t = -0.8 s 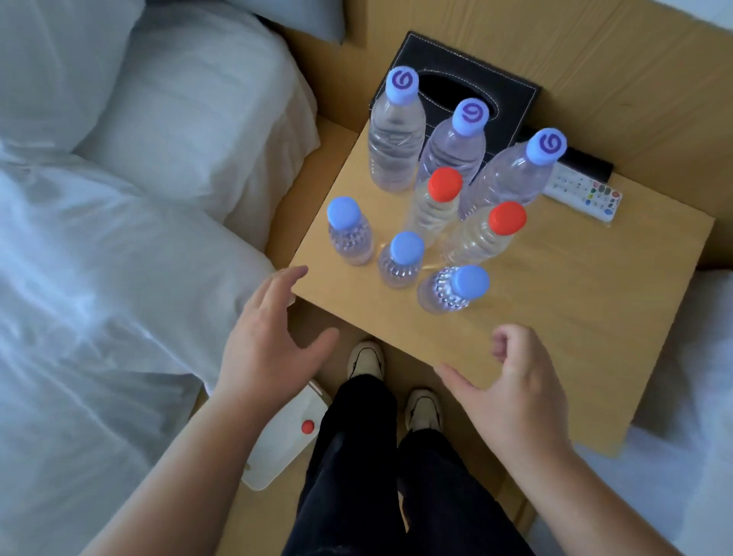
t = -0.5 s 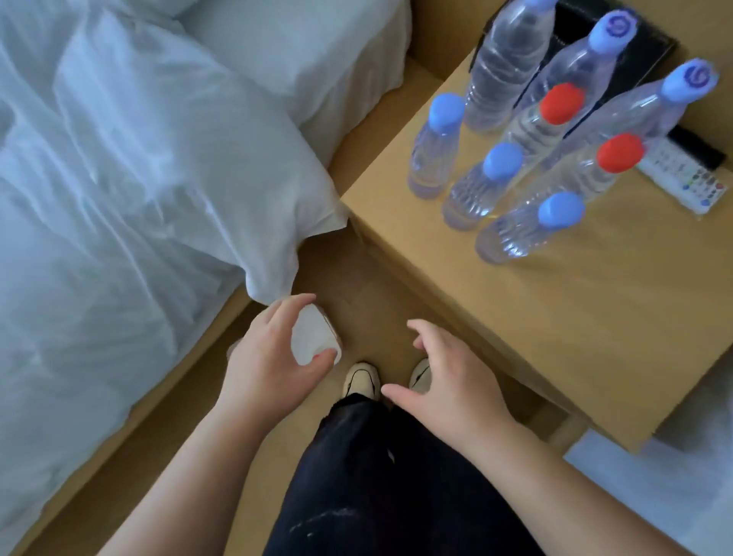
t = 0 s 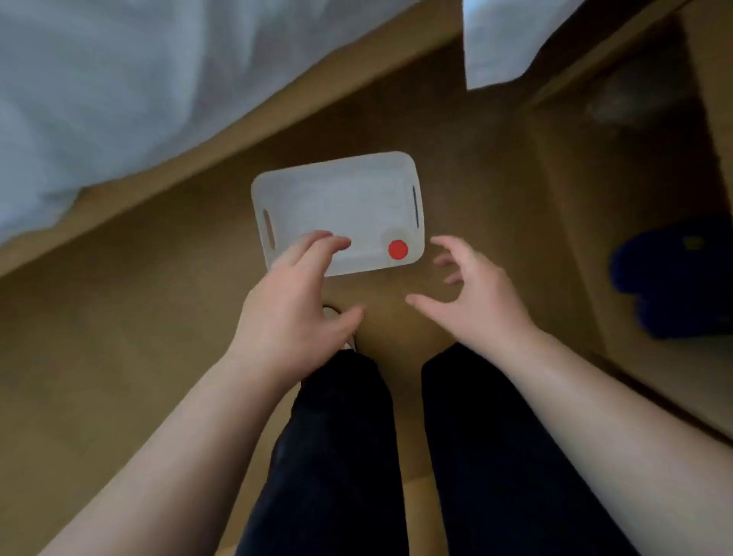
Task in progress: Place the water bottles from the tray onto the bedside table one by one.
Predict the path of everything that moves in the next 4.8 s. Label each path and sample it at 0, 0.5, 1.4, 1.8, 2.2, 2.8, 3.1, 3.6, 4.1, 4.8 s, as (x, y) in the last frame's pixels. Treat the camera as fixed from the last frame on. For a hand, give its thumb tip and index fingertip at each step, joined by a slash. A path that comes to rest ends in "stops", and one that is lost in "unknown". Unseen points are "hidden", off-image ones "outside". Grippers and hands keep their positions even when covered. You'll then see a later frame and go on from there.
left hand: (363, 303)/(348, 235) (383, 273)/(379, 227) unknown
right hand: (405, 294)/(429, 236) (387, 260)/(400, 223) unknown

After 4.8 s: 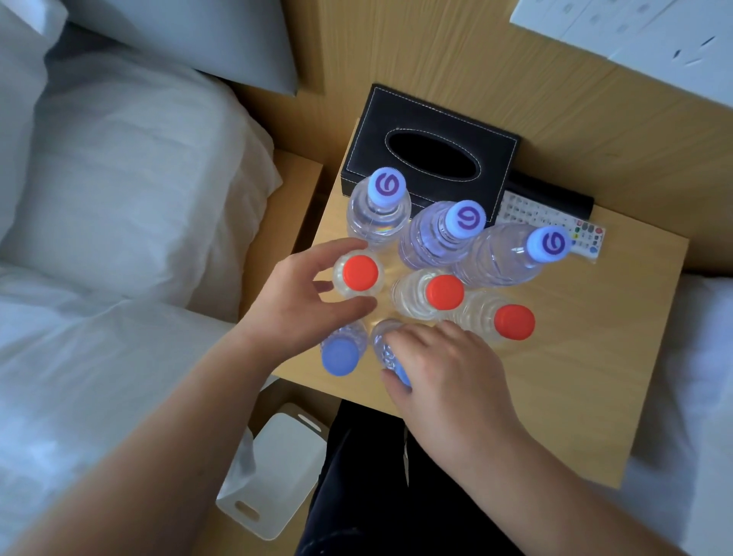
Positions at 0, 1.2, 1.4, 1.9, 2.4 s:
small water bottle with blue cap: (342, 347) (342, 329) (346, 339) (342, 339) (335, 331)
small water bottle with blue cap: (392, 350) (397, 356) (402, 360) stops
left hand: (373, 300)/(370, 243) (354, 348)/(355, 309) (359, 356)/(360, 317) (353, 362)/(356, 315) (402, 390)/(410, 354)
right hand: (393, 384)/(397, 361) (405, 379)/(412, 358) (403, 377)/(411, 358) (406, 402)/(426, 352) (452, 395)/(468, 368)

